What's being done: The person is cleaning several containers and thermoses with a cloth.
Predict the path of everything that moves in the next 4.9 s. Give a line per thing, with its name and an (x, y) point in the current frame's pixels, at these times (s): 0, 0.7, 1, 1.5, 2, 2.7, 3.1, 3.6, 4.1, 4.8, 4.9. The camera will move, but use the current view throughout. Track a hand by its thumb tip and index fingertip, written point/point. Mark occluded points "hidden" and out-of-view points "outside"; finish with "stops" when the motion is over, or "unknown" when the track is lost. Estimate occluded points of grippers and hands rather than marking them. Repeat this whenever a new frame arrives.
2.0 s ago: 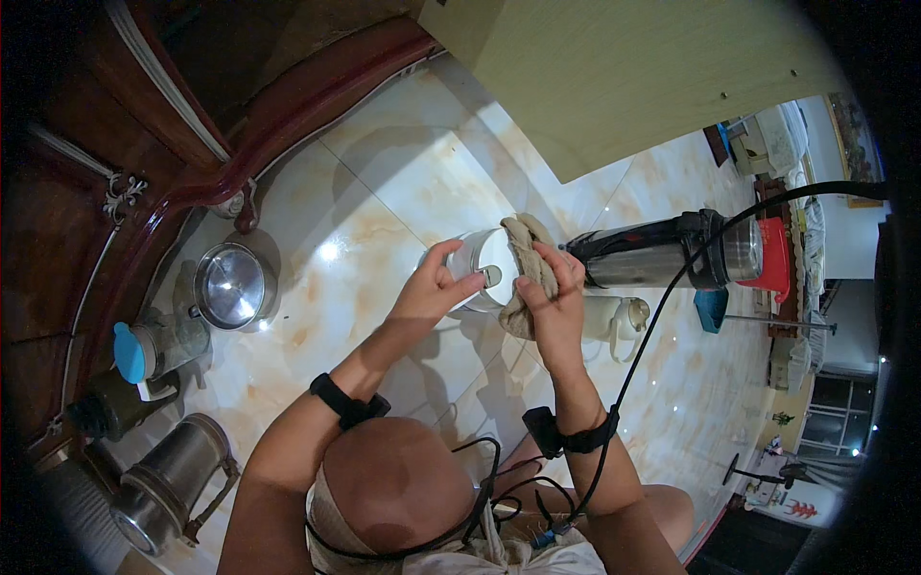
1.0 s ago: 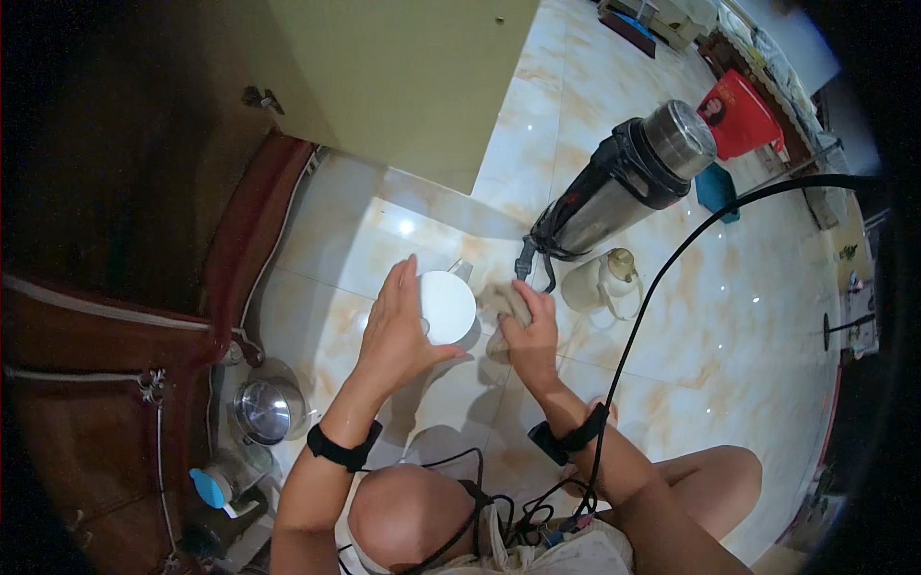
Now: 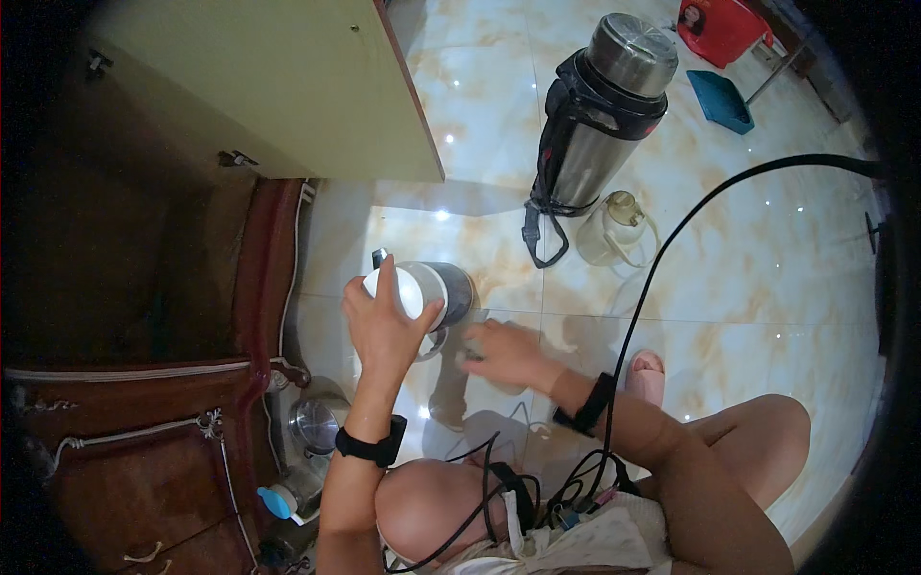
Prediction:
blue and white thermos jug: (436, 295) (453, 296) (439, 307) (437, 310) (440, 307) (446, 309) (442, 312) (427, 321) (430, 322) (403, 337) (404, 339)
white thermos lid: (394, 295) (413, 292) (407, 303) (412, 307) (420, 308) (415, 308) (413, 311) (414, 318) (424, 307) (419, 316) (423, 315)
beige cloth: (472, 354) (456, 399) hidden hidden hidden hidden hidden hidden hidden hidden hidden
left hand: (432, 308)/(388, 261) (445, 309)/(420, 263) (434, 335)/(413, 280) (432, 335)/(422, 278) (436, 327)/(406, 274) (431, 345)/(402, 286) (425, 336)/(398, 282) (422, 351)/(377, 291) (426, 350)/(441, 301) (416, 362)/(359, 304) (434, 367)/(370, 309)
right hand: (469, 365)/(473, 341) (435, 366)/(448, 335) (425, 371)/(435, 348) (449, 358)/(455, 341) (451, 353)/(459, 342) (449, 364)/(457, 343) (443, 359)/(453, 345) (432, 347)/(456, 361) (441, 340)/(463, 334) (455, 366)/(467, 350) (459, 363)/(468, 348)

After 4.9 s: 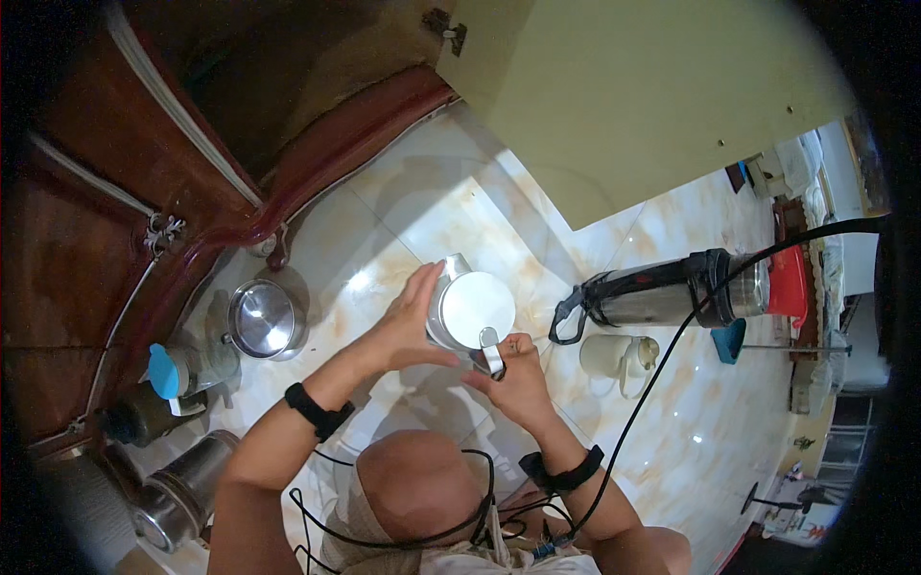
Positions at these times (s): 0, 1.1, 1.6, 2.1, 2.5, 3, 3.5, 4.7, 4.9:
blue and white thermos jug: (443, 313) (482, 321) (476, 322) (471, 324) (470, 324) (472, 330) (484, 299) (486, 309) (473, 312)
white thermos lid: (479, 309) (543, 303) (552, 319) (550, 333) (545, 337) (540, 337) (545, 292) (480, 299) (468, 296)
beige cloth: hidden (532, 372) (554, 382) (553, 390) (549, 398) (545, 401) (543, 378) (411, 378) (400, 381)
left hand: (456, 360)/(438, 264) (514, 277)/(524, 270) (539, 291)/(531, 277) (543, 295)/(534, 292) (541, 296)/(535, 295) (538, 294)/(530, 294) (498, 337)/(491, 334) (461, 332)/(517, 272) (453, 325)/(488, 267)
right hand: (472, 370)/(485, 362) (539, 348)/(537, 331) (530, 358)/(569, 284) (531, 368)/(557, 295) (528, 372)/(552, 304) (522, 370)/(551, 304) (522, 312)/(557, 287) (398, 335)/(406, 328) (397, 329)/(401, 340)

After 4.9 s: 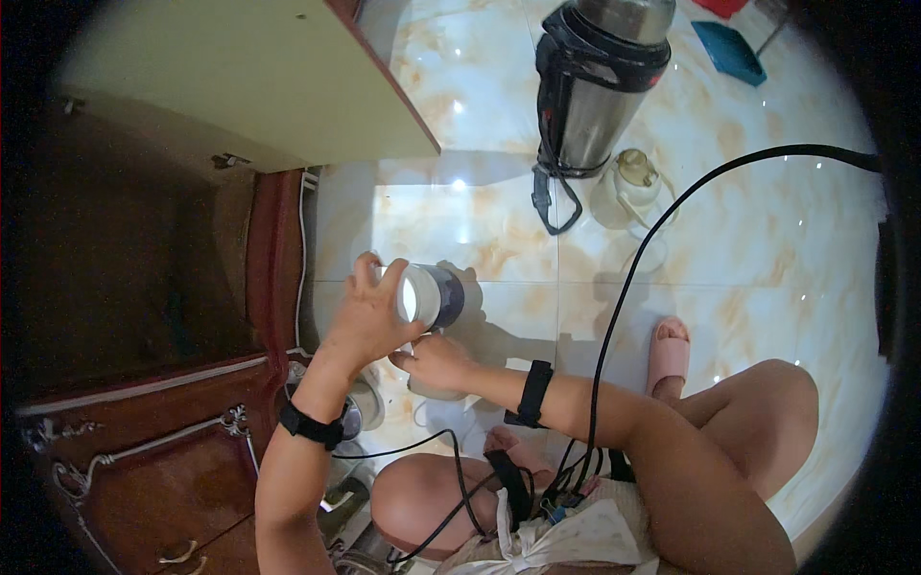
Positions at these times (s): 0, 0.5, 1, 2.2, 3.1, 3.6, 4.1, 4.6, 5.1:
blue and white thermos jug: (435, 296) (422, 305) (418, 306) (419, 306) (417, 313) (417, 316) (417, 320) (412, 319) (430, 318)
white thermos lid: (406, 298) (383, 316) (379, 315) (380, 313) (378, 334) (376, 335) (342, 324) (340, 323) (384, 340)
beige cloth: (435, 388) (432, 400) (428, 403) (427, 393) (440, 391) (442, 391) (418, 389) (412, 394) (439, 419)
left hand: (415, 327)/(400, 263) (396, 343)/(381, 287) (397, 341)/(372, 290) (390, 344)/(371, 283) (370, 359)/(385, 303) (367, 369)/(381, 303) (347, 361)/(355, 289) (351, 358)/(348, 293) (389, 376)/(379, 318)
right hand: (391, 359)/(417, 355) (397, 378)/(414, 376) (393, 376)/(409, 379) (396, 366)/(406, 366) (403, 371)/(415, 367) (405, 375)/(416, 371) (375, 362)/(388, 360) (363, 363)/(378, 362) (404, 402)/(415, 393)

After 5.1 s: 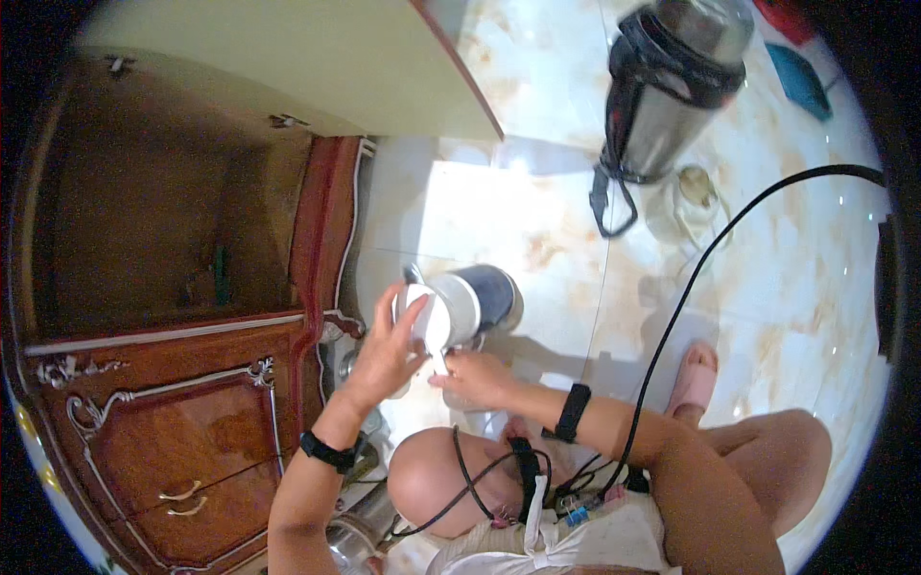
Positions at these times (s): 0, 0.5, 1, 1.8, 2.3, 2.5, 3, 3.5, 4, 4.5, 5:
blue and white thermos jug: (472, 300) (489, 304) (477, 320) (460, 320) (459, 304) (459, 303) (455, 317) (450, 289) (454, 285) (462, 288) (482, 277)
white thermos lid: (423, 316) (455, 309) (446, 322) (425, 339) (407, 322) (413, 313) (424, 300) (465, 252) (480, 247) (499, 252) (537, 226)
beige cloth: (463, 401) (472, 396) (490, 264) (508, 277) (489, 254) (492, 256) (504, 269) (519, 286) (519, 284) (547, 277) (592, 301)
left hand: (422, 352)/(421, 295) (474, 347)/(430, 275) (452, 353)/(432, 285) (438, 369)/(417, 301) (436, 352)/(390, 289) (440, 347)/(381, 284) (460, 336)/(425, 307) (478, 308)/(441, 272) (468, 302)/(444, 258) (473, 298)/(454, 258) (498, 290)/(471, 248)
right hand: (432, 379)/(444, 372) (455, 382)/(463, 373) (503, 232)/(492, 228) (465, 303)/(449, 294) (479, 248)/(474, 251) (488, 243)/(478, 240) (440, 333)/(419, 253) (487, 295)/(445, 211) (506, 280)/(453, 215) (537, 287)/(470, 234) (519, 249)/(541, 190)

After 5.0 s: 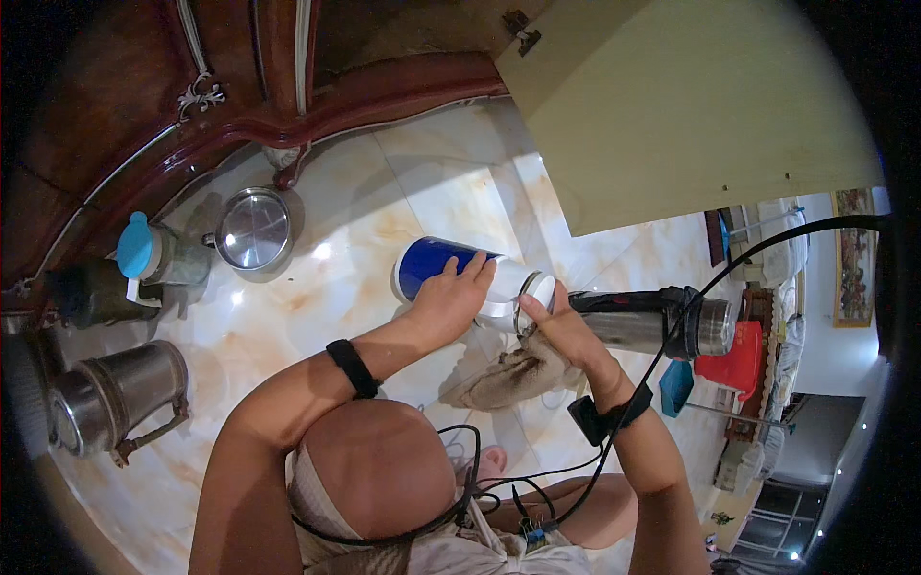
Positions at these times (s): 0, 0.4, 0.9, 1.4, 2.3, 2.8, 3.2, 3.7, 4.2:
blue and white thermos jug: (460, 282) (457, 281) (445, 271) (441, 295) (438, 275) (571, 226) (781, 423) (782, 450) (759, 397)
white thermos lid: (537, 300) (535, 313) (541, 305) (536, 319) (574, 320) (605, 314) (612, 323) (629, 318) (617, 320)
beige cloth: (518, 374) (557, 371) (519, 362) (526, 367) (546, 374) (590, 373) (609, 382) (628, 383) (602, 379)
left hand: (460, 302)/(485, 260) (461, 304)/(485, 263) (403, 277)/(422, 237) (387, 300)/(416, 260) (404, 283)/(396, 280) (504, 209)/(437, 226) unknown
right hand: (525, 302)/(552, 284) (539, 347)/(551, 283) (534, 334)/(547, 275) (535, 345)/(540, 289) (606, 323)/(554, 295) (628, 320)/(582, 299) (633, 333)/(585, 311) (644, 333)/(600, 311) (639, 328)/(598, 304)

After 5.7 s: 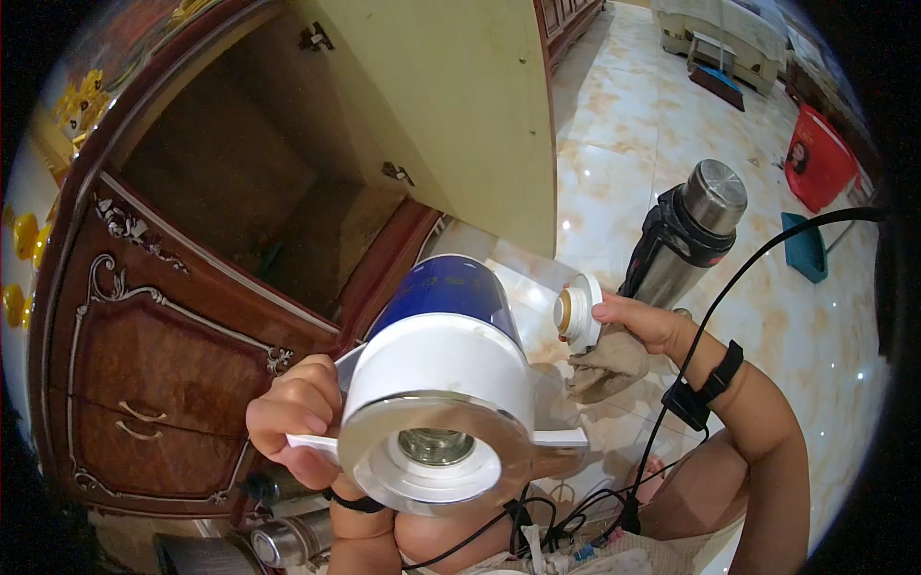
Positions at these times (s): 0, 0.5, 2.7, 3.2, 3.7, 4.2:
blue and white thermos jug: (440, 359) (443, 367) hidden hidden (403, 395) (486, 367)
white thermos lid: (578, 312) (578, 314) (558, 315) (559, 317) (550, 313) (562, 321)
beige cloth: (607, 364) (607, 364) (595, 365) (595, 366) (587, 367) (599, 369)
left hand: (280, 464)/(307, 421) (333, 451)/(334, 407) unknown
right hand: (591, 310)/(561, 291) (591, 311)/(561, 299) (572, 313)/(554, 300) (570, 315)/(549, 305) (563, 308)/(563, 300) (569, 331)/(557, 295)

